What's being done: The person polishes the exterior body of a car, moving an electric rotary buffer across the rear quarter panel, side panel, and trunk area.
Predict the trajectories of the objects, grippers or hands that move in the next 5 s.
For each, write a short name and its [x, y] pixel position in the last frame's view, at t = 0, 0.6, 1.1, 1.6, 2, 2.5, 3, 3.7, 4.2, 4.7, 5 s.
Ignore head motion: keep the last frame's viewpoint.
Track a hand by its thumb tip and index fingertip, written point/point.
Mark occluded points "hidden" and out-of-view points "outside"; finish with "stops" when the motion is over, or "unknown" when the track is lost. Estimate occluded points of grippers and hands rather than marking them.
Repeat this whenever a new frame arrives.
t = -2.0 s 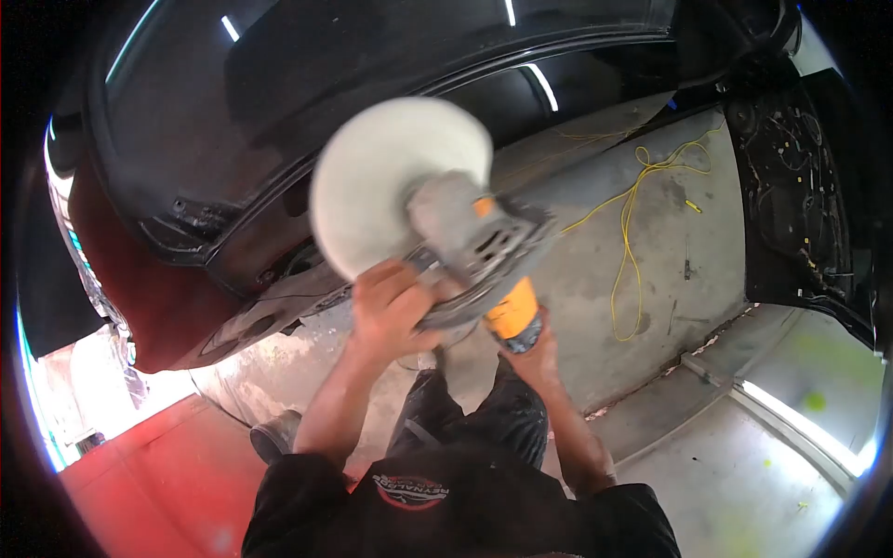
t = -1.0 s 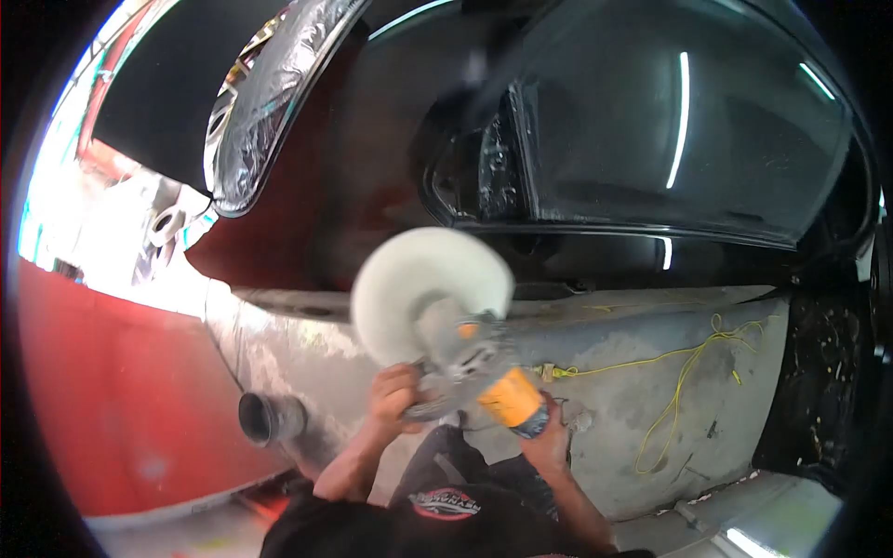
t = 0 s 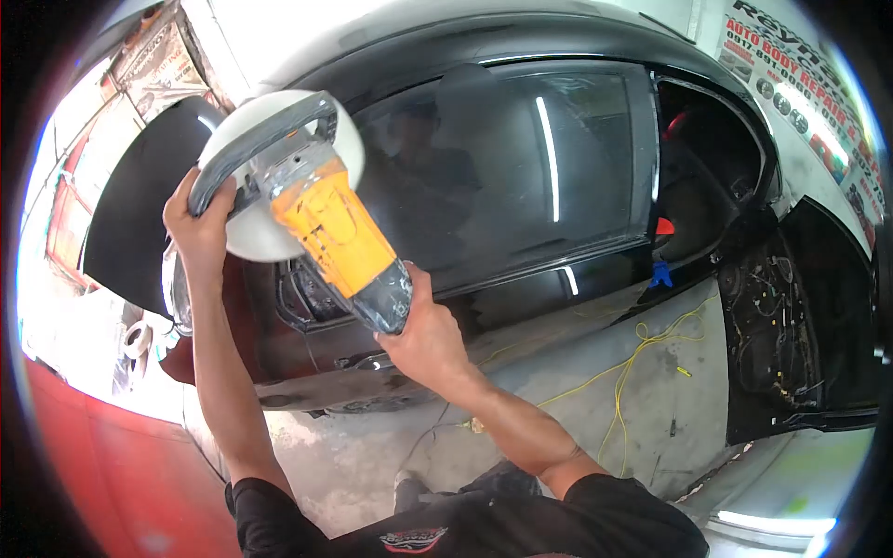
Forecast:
orange and gray rotary buffer with white wool pad: [304, 188] [631, 70] outside [179, 185] [370, 57] [532, 52] [303, 138] [639, 76] [645, 82] [225, 39] [193, 361]
left hand: [228, 179]/[221, 183] [631, 27]/[612, 10] outside [148, 202]/[148, 195] [311, 38]/[306, 43] [502, 29]/[491, 26] [241, 156]/[237, 154] [631, 38]/[619, 26] [638, 43]/[624, 37] [92, 128]/[96, 111] [164, 406]/[163, 404]
right hand: [383, 331]/[412, 266] [621, 217]/[649, 186] [580, 124]/[570, 82] [321, 219]/[297, 166] [537, 190]/[538, 126] [627, 157]/[631, 121] [441, 224]/[446, 164] [652, 206]/[672, 177] [678, 216]/[690, 185] [612, 305]/[626, 131] [405, 444]/[365, 348]

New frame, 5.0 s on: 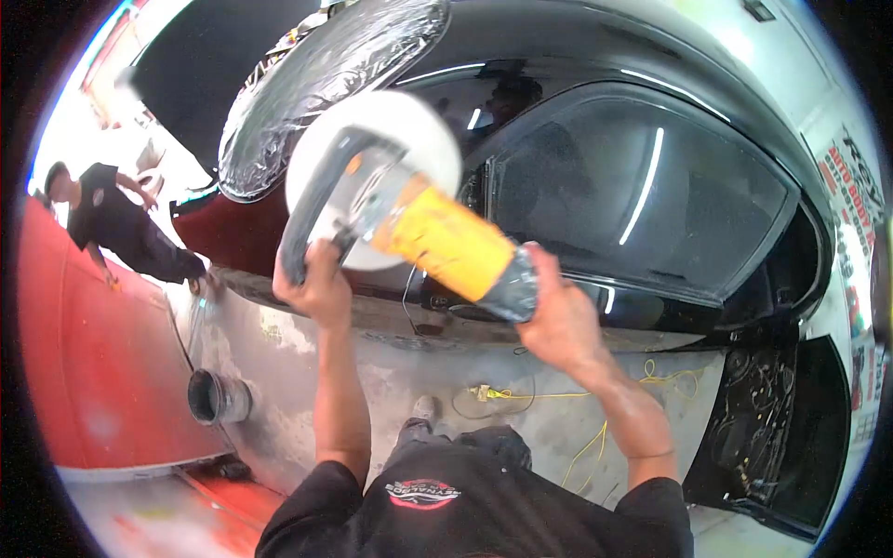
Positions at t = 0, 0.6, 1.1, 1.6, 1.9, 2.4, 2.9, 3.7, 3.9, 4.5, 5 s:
orange and gray rotary buffer with white wool pad: [391, 209] [509, 246] [527, 359] [519, 371] [504, 381] [475, 379] [433, 361] [342, 367] [319, 382] [310, 390] [310, 392]
left hand: [316, 239]/[315, 238] [429, 245]/[422, 243] [526, 355]/[518, 349] [506, 378]/[503, 363] [491, 382]/[492, 371] [459, 381]/[461, 372] [410, 376]/[416, 369] [319, 382]/[324, 374] [300, 390]/[302, 381] [289, 392]/[293, 385] [292, 391]/[294, 383]
right hand: [531, 315]/[537, 245] [546, 359]/[580, 312] [471, 421]/[508, 403] [467, 464]/[465, 463] [429, 446]/[426, 446] [412, 424]/[413, 432] [297, 423]/[298, 425] [230, 400]/[229, 396] [237, 403]/[235, 401] [243, 416]/[246, 412] [247, 399]/[248, 397]

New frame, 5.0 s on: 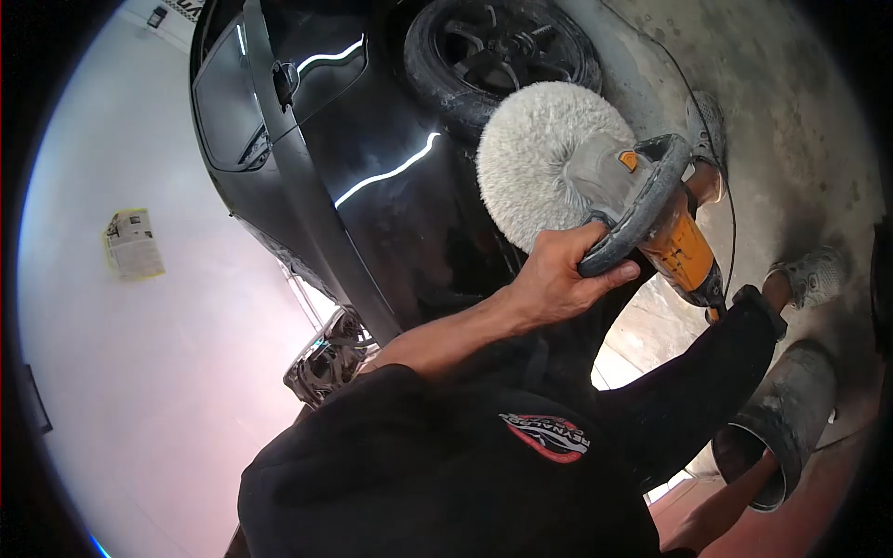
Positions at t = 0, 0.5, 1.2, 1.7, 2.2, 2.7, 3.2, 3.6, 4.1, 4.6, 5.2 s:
orange and gray rotary buffer with white wool pad: [635, 199] [721, 264] [703, 324] [577, 340] [522, 341] [497, 408] [410, 417] [357, 376] [338, 349] [412, 317] [358, 241]
left hand: [635, 276]/[604, 262] [691, 318]/[676, 307] [709, 368]/[696, 346] [587, 371]/[591, 354] [529, 363]/[536, 350] [498, 436]/[510, 427] [406, 454]/[421, 448] [343, 408]/[356, 402] [320, 375]/[337, 377] [357, 362]/[354, 371] [320, 289]/[320, 296]
right hand: [791, 420]/[790, 415] [788, 438]/[784, 436] [766, 492]/[763, 499] unknown

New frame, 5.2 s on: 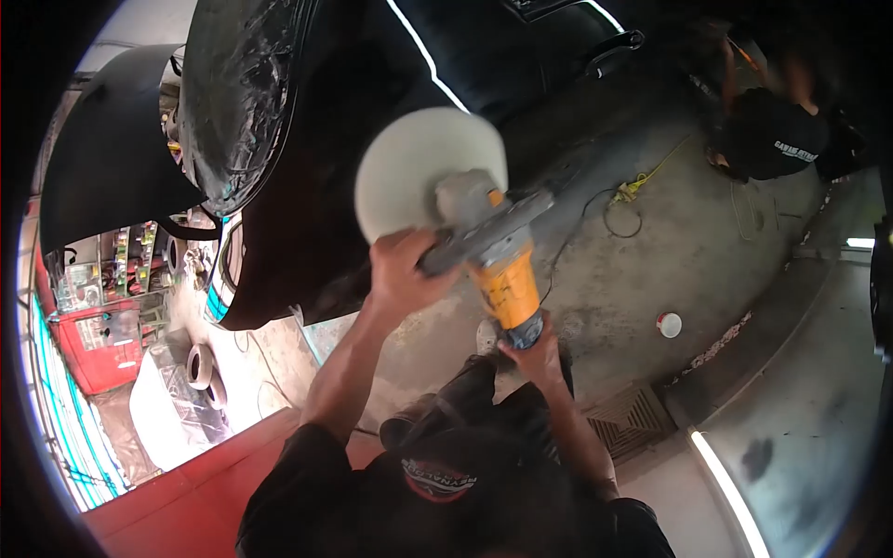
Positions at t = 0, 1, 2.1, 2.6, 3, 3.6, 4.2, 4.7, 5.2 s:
orange and gray rotary buffer with white wool pad: [484, 230] [573, 147] [683, 81] [733, 40] [748, 30] [679, 109] [725, 91] [666, 144] [671, 141]
left hand: [451, 257]/[433, 253] [564, 145]/[552, 135] [688, 58]/[685, 42] [740, 21]/[737, 10] [759, 17]/[752, 10] [716, 102]/[716, 93] [745, 80]/[744, 71] [695, 129]/[697, 126] [697, 133]/[699, 124]
right hand: [500, 343]/[529, 310] [563, 284]/[592, 253] [656, 204]/[671, 187] [722, 124]/[728, 116] [739, 102]/[740, 95] [669, 208]/[674, 186] [707, 153]/[705, 148] [657, 227]/[659, 208] [652, 213]/[652, 201]

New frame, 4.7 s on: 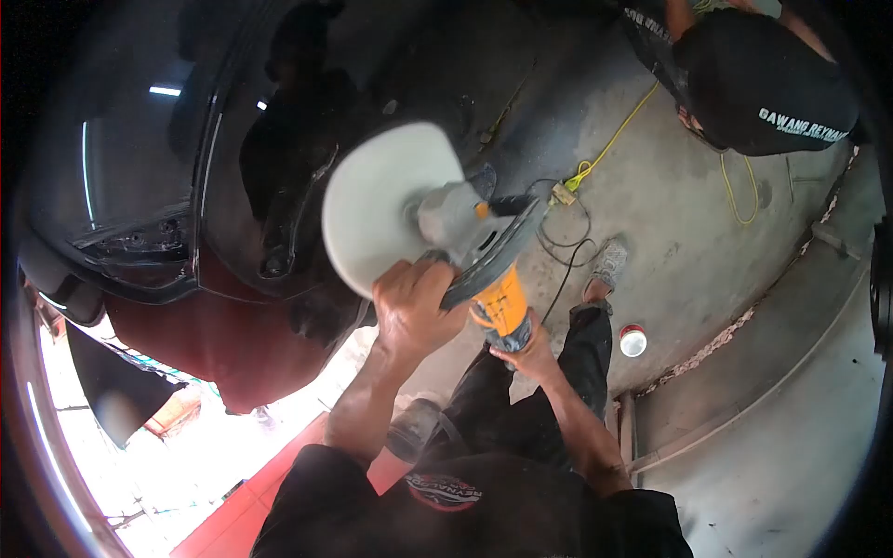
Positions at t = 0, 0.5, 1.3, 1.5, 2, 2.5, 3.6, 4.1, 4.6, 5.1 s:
orange and gray rotary buffer with white wool pad: [472, 251] [518, 204] [506, 245] [526, 227] [575, 161] [594, 132] [586, 104] [464, 274] [520, 147] [546, 104]
left hand: [458, 275]/[442, 287] [528, 214]/[523, 202] [534, 232]/[531, 219] [553, 210]/[548, 202] [597, 141]/[596, 133] [618, 116]/[616, 105] [626, 96]/[625, 86] [465, 297]/[452, 317] [502, 192]/[477, 216] [535, 115]/[517, 125]
right hand: [489, 351]/[508, 311] [501, 316]/[519, 280] [495, 343]/[496, 316] [507, 318]/[510, 307] [552, 246]/[556, 237] [568, 226]/[572, 213] [560, 221]/[569, 197] [493, 359]/[506, 323] [539, 280]/[566, 231] [569, 272]/[597, 217]

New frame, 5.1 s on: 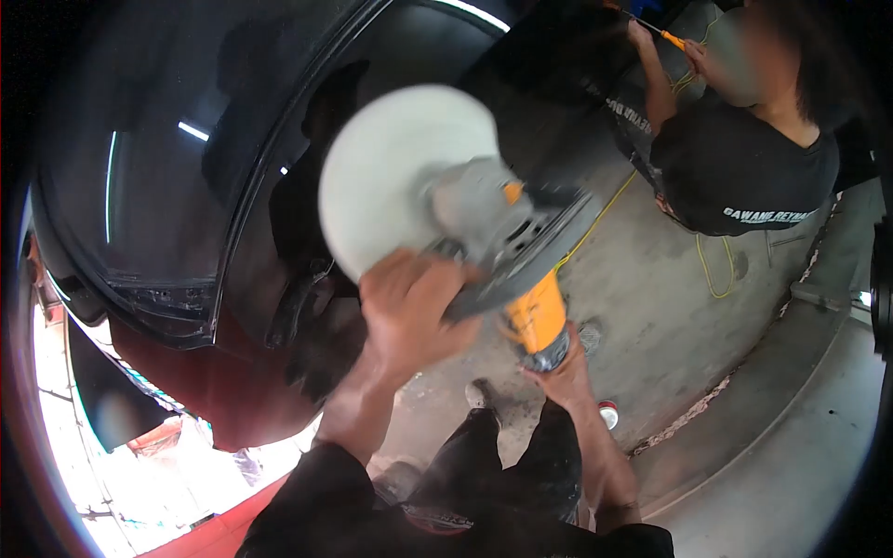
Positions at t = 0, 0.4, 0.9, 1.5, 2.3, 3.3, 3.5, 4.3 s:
orange and gray rotary buffer with white wool pad: [498, 240] [579, 104] [338, 357] [345, 354] [369, 276] [349, 419] [372, 405] [397, 387]
left hand: [470, 276]/[454, 289] [598, 89]/[579, 59] [289, 444]/[270, 432] [286, 427]/[269, 432] [287, 368]/[257, 358] [322, 456]/[314, 469] [351, 442]/[346, 446] [349, 424]/[337, 433]
right hand: [519, 364]/[546, 320] [578, 268]/[607, 230] [425, 433]/[448, 380] [422, 437]/[448, 394] [476, 385]/[500, 339] [385, 460]/[399, 435] [399, 454]/[416, 425] [446, 458]/[470, 433]

